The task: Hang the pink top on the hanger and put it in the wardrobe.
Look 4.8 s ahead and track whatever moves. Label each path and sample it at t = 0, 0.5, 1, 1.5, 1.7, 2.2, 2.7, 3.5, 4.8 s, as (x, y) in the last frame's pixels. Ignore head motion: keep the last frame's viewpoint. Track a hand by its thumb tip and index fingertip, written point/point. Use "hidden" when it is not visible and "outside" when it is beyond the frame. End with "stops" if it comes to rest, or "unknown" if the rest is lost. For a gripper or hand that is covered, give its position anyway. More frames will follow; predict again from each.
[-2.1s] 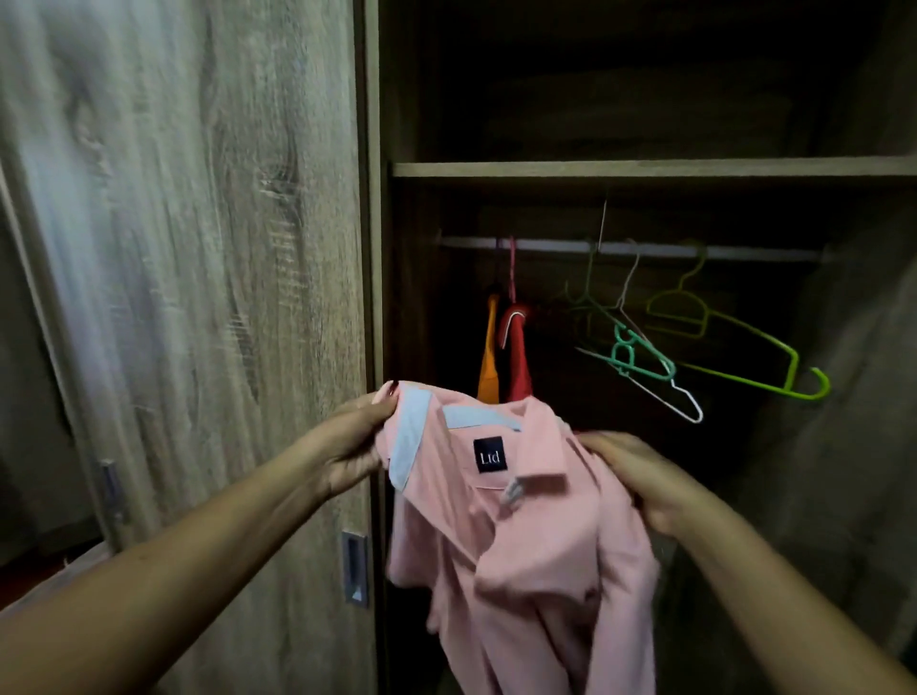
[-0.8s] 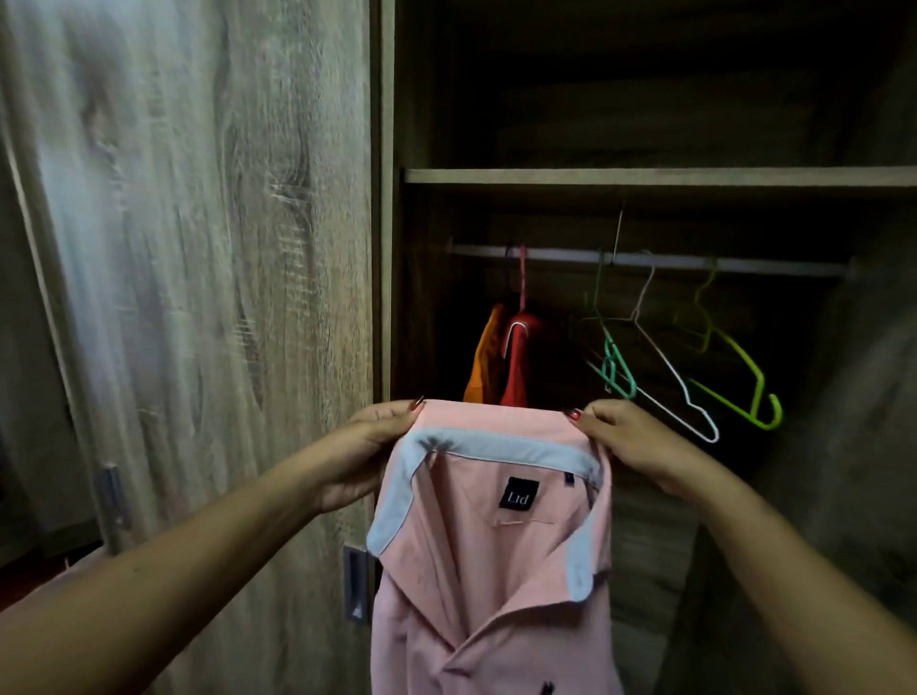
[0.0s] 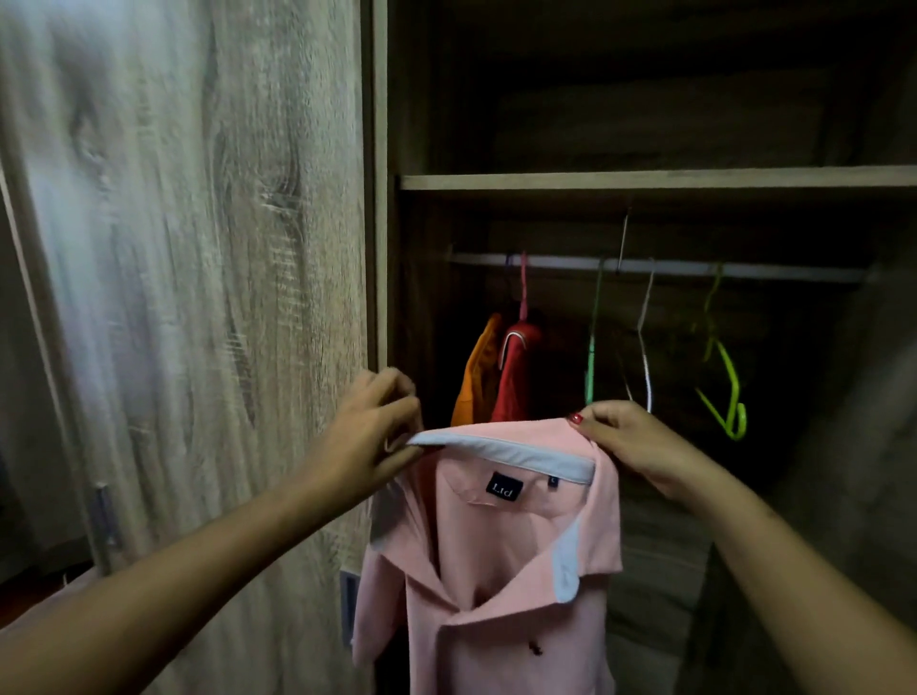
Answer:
pink polo shirt: (494, 566) (430, 553) (398, 546) (405, 539) (397, 529) (415, 562) (431, 566) (467, 650) (498, 684)
mint green plastic hanger: (592, 358) (582, 353) (585, 359) (587, 351) (580, 383) (602, 389) (485, 447) (512, 536) (501, 511)
left hand: (429, 442)/(414, 437) (433, 437)/(454, 433) (414, 430)/(428, 430) (398, 424)/(434, 423) (396, 389)/(419, 393) (415, 394)/(440, 393) (373, 365)/(404, 350) (353, 458)/(380, 460) (408, 497)/(397, 506)
right hand: (567, 422)/(568, 441) (567, 366)/(582, 341) (601, 365)/(599, 339) (600, 365)/(595, 332) (578, 400)/(595, 370) (658, 382)/(610, 373) (501, 470)/(488, 500) (522, 565)/(531, 594) (502, 451)/(500, 475)

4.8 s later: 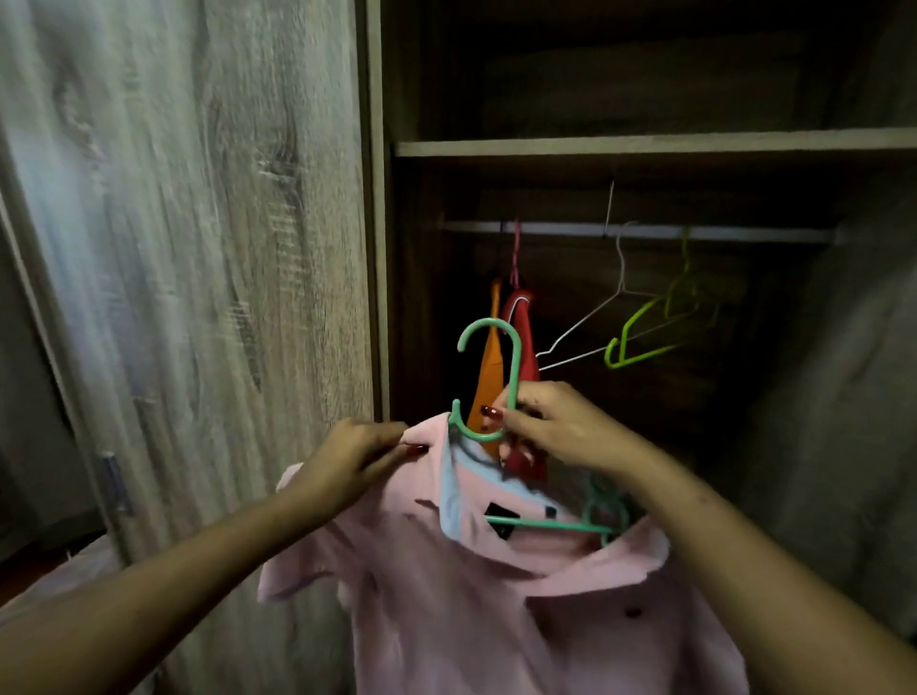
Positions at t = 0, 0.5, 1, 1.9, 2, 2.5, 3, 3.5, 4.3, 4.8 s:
pink polo shirt: (502, 595) (433, 581) (415, 573) (580, 541) (598, 546) (695, 550) (584, 478) (640, 481) (838, 560) (753, 507)
mint green plastic hanger: (502, 451) (460, 445) (439, 426) (580, 410) (603, 408) (666, 383) (546, 330) (622, 351) (836, 424) (688, 350)
white wire hanger: (613, 315) (613, 315) (613, 315) (613, 315) (613, 315) (613, 315) (613, 315) (597, 303) (772, 306) (732, 303)
lime green plastic hanger: (659, 318) (659, 318) (659, 318) (659, 318) (659, 318) (659, 318) (659, 318) (659, 318) (776, 314) (759, 296)
red top with white trim: (524, 365) (524, 365) (524, 365) (524, 365) (524, 365) (524, 365) (463, 317) (484, 330) (484, 330) (534, 435)
orange top: (489, 373) (489, 373) (489, 373) (489, 373) (489, 373) (489, 373) (441, 294) (451, 335) (451, 335) (500, 431)
left hand: (417, 443)/(405, 455) (370, 451)/(371, 459) (349, 439)/(354, 426) (497, 365)/(485, 389) (520, 362)/(510, 385) (509, 357)/(506, 338) (441, 335)/(436, 327) (536, 360)/(528, 335) (746, 401)/(729, 405) (519, 366)/(517, 360)
right hand: (500, 401)/(499, 423) (566, 472)/(558, 470) (547, 419)/(545, 432) (677, 447)/(685, 455) (702, 459)/(699, 458) (764, 444)/(721, 403) (598, 388)/(589, 369) (693, 423)/(659, 380) outside/(876, 458) (722, 399)/(717, 361)

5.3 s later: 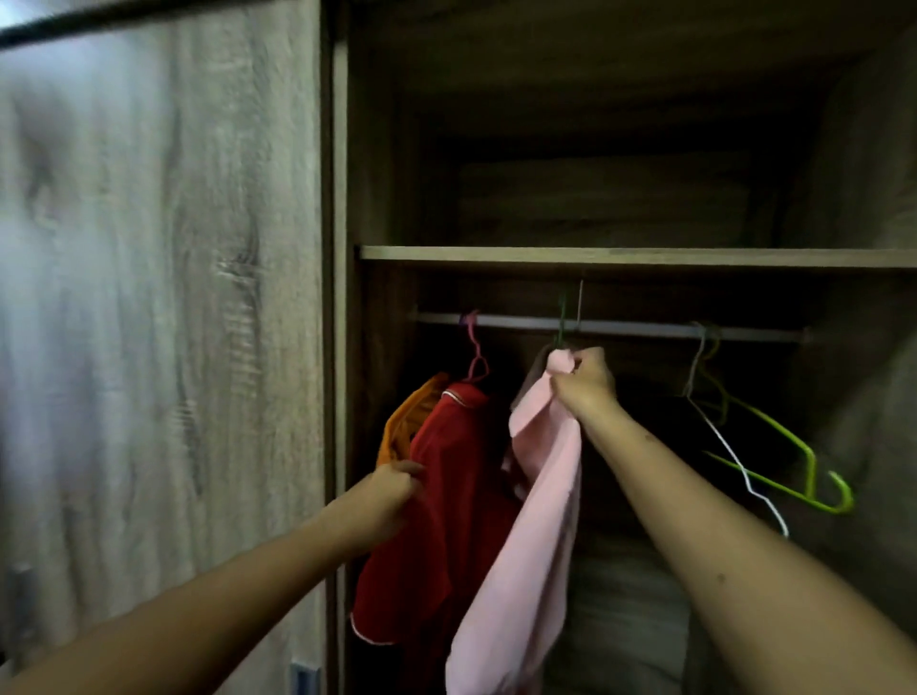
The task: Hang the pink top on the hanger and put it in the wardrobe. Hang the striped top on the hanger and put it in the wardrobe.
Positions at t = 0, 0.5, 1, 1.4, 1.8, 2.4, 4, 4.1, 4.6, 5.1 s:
pink polo shirt: (527, 523) (553, 552) (708, 585) stops
mint green plastic hanger: (560, 341) (541, 361) hidden hidden hidden hidden hidden hidden (549, 363) (549, 363)
white and navy striped polo shirt: hidden hidden outside outside outside outside outside outside outside (566, 642)
red top with white trim: (437, 523) (491, 410) stops
orange top: (405, 423) (521, 403) stops
left hand: (407, 524)/(416, 510) (366, 577)/(387, 552) outside/(104, 690) outside outside outside outside outside (376, 685)/(405, 638) (567, 479)/(591, 459)
right hand: (555, 370)/(569, 361) (532, 420)/(544, 391) (262, 521)/(239, 498) outside outside outside outside (4, 646)/outside (576, 557)/(553, 548) (735, 464)/(722, 465)

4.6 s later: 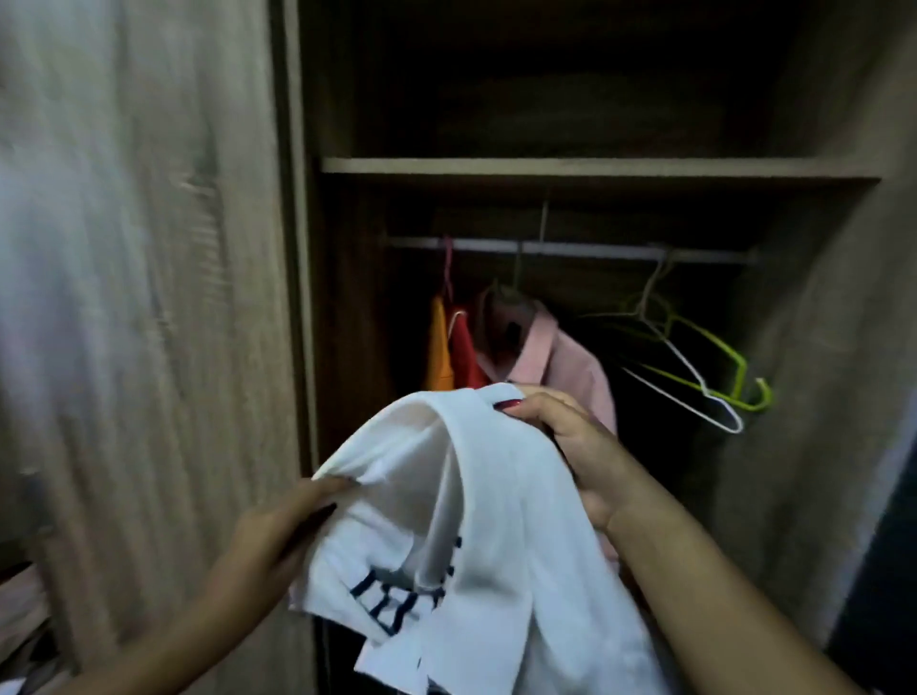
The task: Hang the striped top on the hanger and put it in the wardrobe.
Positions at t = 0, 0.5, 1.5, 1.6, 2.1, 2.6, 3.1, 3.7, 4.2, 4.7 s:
white and navy striped polo shirt: (480, 552) (496, 495) (455, 473) (454, 475) (471, 497) (465, 534) (456, 535) (464, 541) (539, 603) (614, 610)
white wire hanger: (666, 365) (648, 330) (623, 350) (630, 353) (635, 353) (612, 341) (479, 415) (522, 450) (534, 442) (615, 442)
left hand: (335, 521)/(361, 490) (498, 361)/(522, 346) (453, 330)/(463, 328) (455, 329)/(463, 328) (453, 335)/(469, 327) (448, 342)/(475, 334) (404, 336)/(434, 332) (356, 358)/(391, 351) (431, 391)/(451, 379) (515, 421)/(512, 434)
right hand: (498, 420)/(477, 410) (665, 364)/(653, 365) (632, 351)/(627, 352) (625, 337)/(618, 342) (626, 362)/(625, 355) (686, 333)/(664, 342) (543, 408)/(545, 435) (540, 424)/(559, 451) (531, 392)/(536, 417) (633, 422)/(627, 423)

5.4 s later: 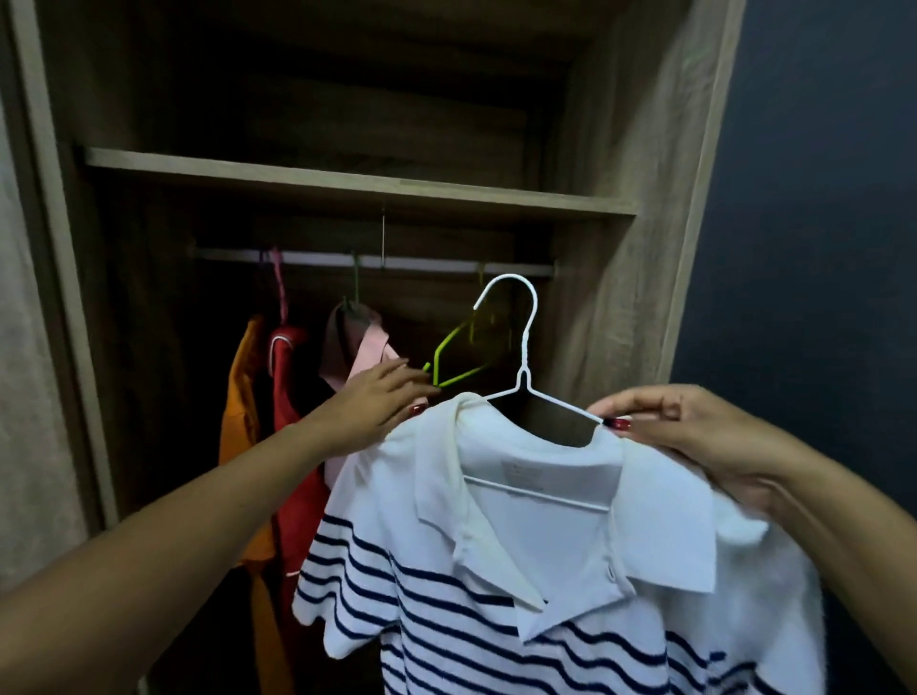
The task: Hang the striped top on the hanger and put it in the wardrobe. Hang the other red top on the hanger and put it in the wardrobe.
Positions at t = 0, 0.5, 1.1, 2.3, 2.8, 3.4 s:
pink polo shirt: (361, 351) (335, 409) (407, 451) stops
white and navy striped polo shirt: (552, 566) (558, 566) (584, 490) (518, 501) stops
white wire hanger: (526, 423) (534, 421) (552, 348) (505, 323) stops
lime green plastic hanger: (466, 344) (466, 344) (476, 329) (495, 377) stops
left hand: (419, 401)/(429, 390) (358, 370)/(345, 374) (450, 371)/(454, 374) (333, 442)/(344, 425) unknown
right hand: (616, 437)/(592, 424) (624, 438)/(603, 423) (582, 385)/(571, 358) (387, 369)/(373, 352) outside unknown

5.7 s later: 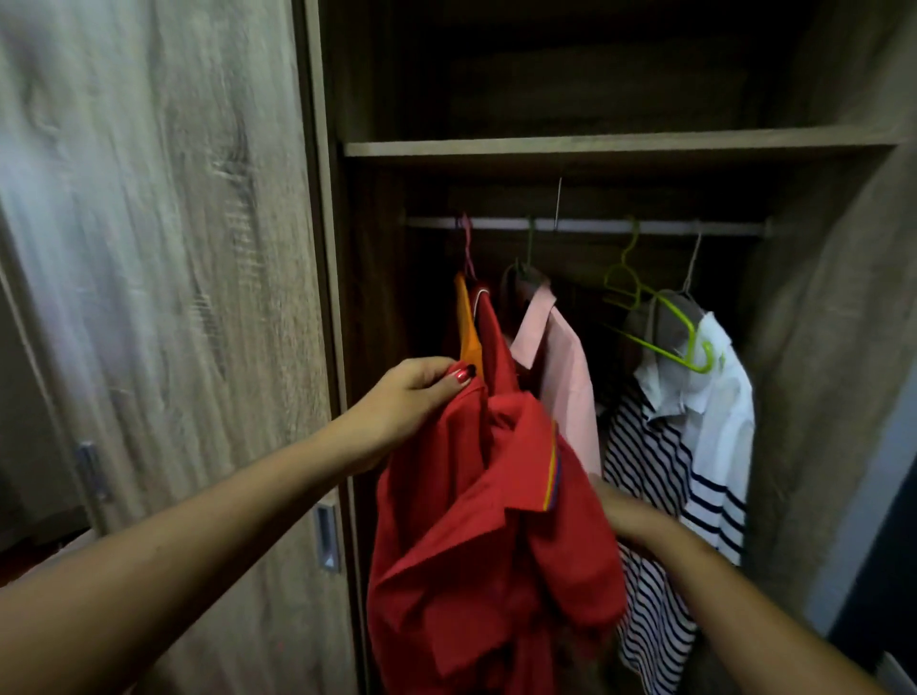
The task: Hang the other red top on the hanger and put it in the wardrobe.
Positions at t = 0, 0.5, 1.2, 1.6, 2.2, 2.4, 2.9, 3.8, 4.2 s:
red polo shirt with yellow trim: (487, 537) (416, 520) (446, 537) (454, 527) (419, 504) (429, 500) (458, 516) (444, 555) (445, 578)
lime green plastic hanger: (652, 315) (652, 315) (652, 315) (652, 315) (585, 291) (603, 292) (588, 439) (482, 433) (458, 473)
left hand: (466, 371)/(471, 398) (460, 354)/(472, 379) (342, 400)/(375, 383) (410, 377)/(421, 377) (403, 360)/(421, 363) (404, 363)/(422, 363) (422, 372)/(441, 368) (385, 367)/(413, 356) (365, 401)/(400, 392)
right hand: (550, 481)/(533, 490) (471, 507)/(486, 479) (570, 413)/(573, 414) (592, 328)/(592, 329) (562, 324)/(563, 314) (605, 317)/(590, 306) (585, 426)/(586, 417) (548, 480)/(551, 486) (524, 462)/(518, 454)

